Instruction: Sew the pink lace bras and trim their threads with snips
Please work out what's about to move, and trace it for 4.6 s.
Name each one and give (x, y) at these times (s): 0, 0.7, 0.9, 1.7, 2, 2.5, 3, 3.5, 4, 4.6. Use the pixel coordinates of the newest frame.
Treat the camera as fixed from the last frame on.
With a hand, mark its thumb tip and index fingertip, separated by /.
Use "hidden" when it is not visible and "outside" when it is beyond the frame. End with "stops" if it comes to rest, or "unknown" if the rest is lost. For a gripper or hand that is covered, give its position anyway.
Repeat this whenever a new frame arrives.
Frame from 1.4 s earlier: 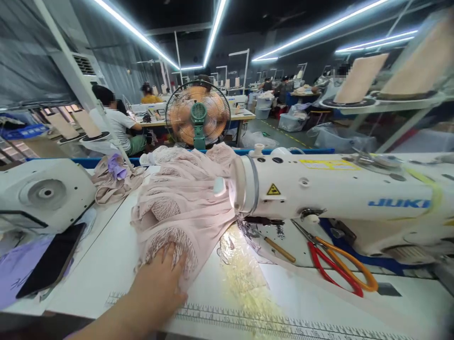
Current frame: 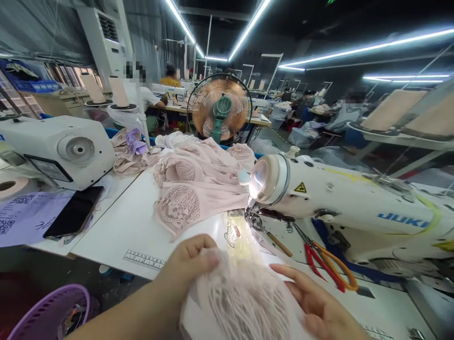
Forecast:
pink lace bra: (238, 302) (214, 259) (214, 275) (220, 273) (219, 271) (215, 268) (218, 269) (213, 262) (201, 250) (189, 242)
left hand: (218, 257)/(211, 264) (205, 213)/(213, 211) (237, 242)/(244, 243) (251, 237)/(244, 223) (248, 237)/(244, 222) (242, 227)/(243, 221) (230, 242)/(242, 238) (228, 223)/(238, 221) (223, 218)/(231, 215) (182, 209)/(182, 208)

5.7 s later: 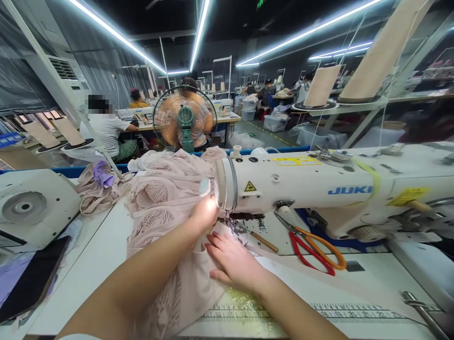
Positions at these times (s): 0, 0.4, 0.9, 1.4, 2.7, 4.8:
pink lace bra: (181, 279) (181, 290) (186, 280) (188, 274) (166, 241) (159, 231)
left hand: (223, 211)/(222, 206) (220, 248)/(225, 242) (223, 239)/(225, 232) (222, 236)/(223, 230) (213, 239)/(222, 234) (129, 262)/(147, 255)
right hand: (209, 277)/(205, 247) (218, 285)/(209, 257) (237, 287)/(231, 263) (239, 287)/(230, 261) unknown

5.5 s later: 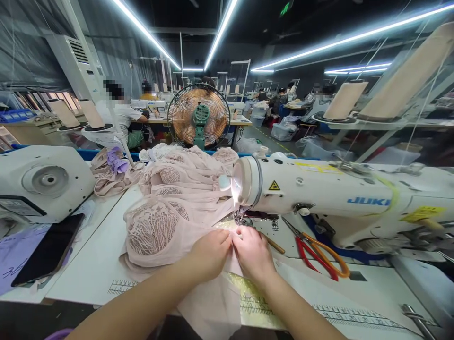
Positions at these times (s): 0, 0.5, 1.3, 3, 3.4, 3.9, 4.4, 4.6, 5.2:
pink lace bra: (209, 297) (213, 292) (219, 294) (194, 273) (187, 271) (193, 268) (194, 264) (190, 266) (193, 263)
left hand: (225, 250)/(231, 243) (237, 244)/(239, 232) (227, 258)/(237, 250) (152, 253)/(170, 243) (162, 214)/(164, 224) (219, 222)/(223, 221) unknown
right hand: (237, 241)/(235, 243) (258, 280)/(247, 268) (243, 266)/(234, 251) (232, 304)/(235, 320) (270, 283)/(271, 300) (230, 262)/(227, 252) (220, 265)/(217, 240) (222, 267)/(218, 244) (247, 275)/(239, 257)

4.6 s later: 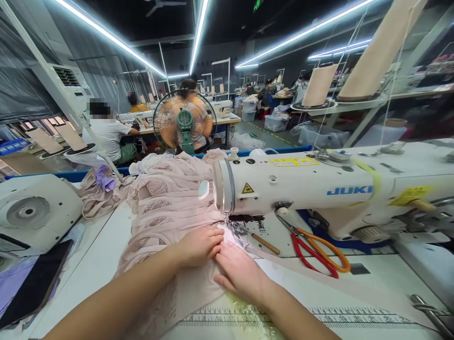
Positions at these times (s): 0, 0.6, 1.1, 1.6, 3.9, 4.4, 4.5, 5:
pink lace bra: (181, 283) (184, 279) (182, 269) (162, 251) (178, 235) (177, 231) (171, 233) (145, 284)
red and orange scissors: (309, 246) (309, 246) (309, 246) (309, 246) (309, 246) (281, 258) (275, 261) (235, 279)
left hand: (221, 249)/(225, 244) (223, 242)/(225, 235) (221, 230)/(221, 232) (218, 254)/(225, 248) (215, 215)/(221, 217) (217, 213)/(218, 214) (213, 220)/(214, 221) (114, 254)/(116, 239)
right hand: (215, 279)/(210, 254) (241, 285)/(231, 266) (234, 275)/(226, 253) (226, 269)/(223, 246) unknown

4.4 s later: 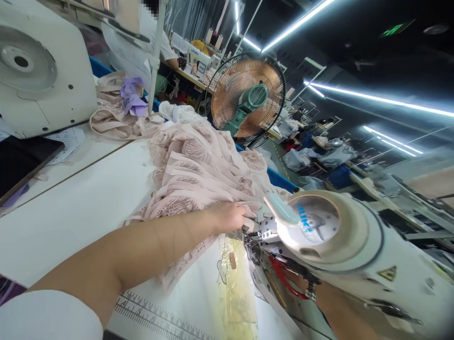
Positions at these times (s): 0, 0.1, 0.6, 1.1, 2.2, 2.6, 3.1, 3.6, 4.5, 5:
pink lace bra: (184, 206) (180, 205) (141, 256) (130, 270) outside hidden hidden outside outside outside
red and orange scissors: (279, 298) (274, 300) (243, 310) (260, 300) outside outside outside outside outside outside
left hand: (243, 221)/(241, 220) (239, 227)/(237, 227) (120, 201)/(125, 179) (70, 216)/(85, 200) outside outside outside outside outside outside

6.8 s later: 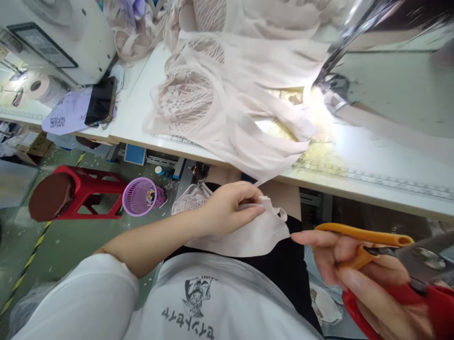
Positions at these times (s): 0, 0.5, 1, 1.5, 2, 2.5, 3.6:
pink lace bra: (238, 234) (260, 247) (254, 238) (283, 251) (261, 235) (266, 237) (272, 242)
red and orange scissors: (394, 264) (346, 262) (360, 243) (358, 253) (332, 252) (346, 257) (340, 262)
left hand: (261, 209)/(260, 212) (266, 214)/(265, 220) (266, 213)/(246, 209) (305, 241)/(310, 238) (293, 215)/(272, 219) (296, 216)/(269, 221) (293, 217)/(276, 217)
right hand: (330, 262)/(322, 249) (306, 242)/(314, 248) (309, 224)/(316, 225) (314, 233)/(316, 236) (297, 237)/(302, 238) (305, 235)/(307, 248) (363, 299)/(364, 292)

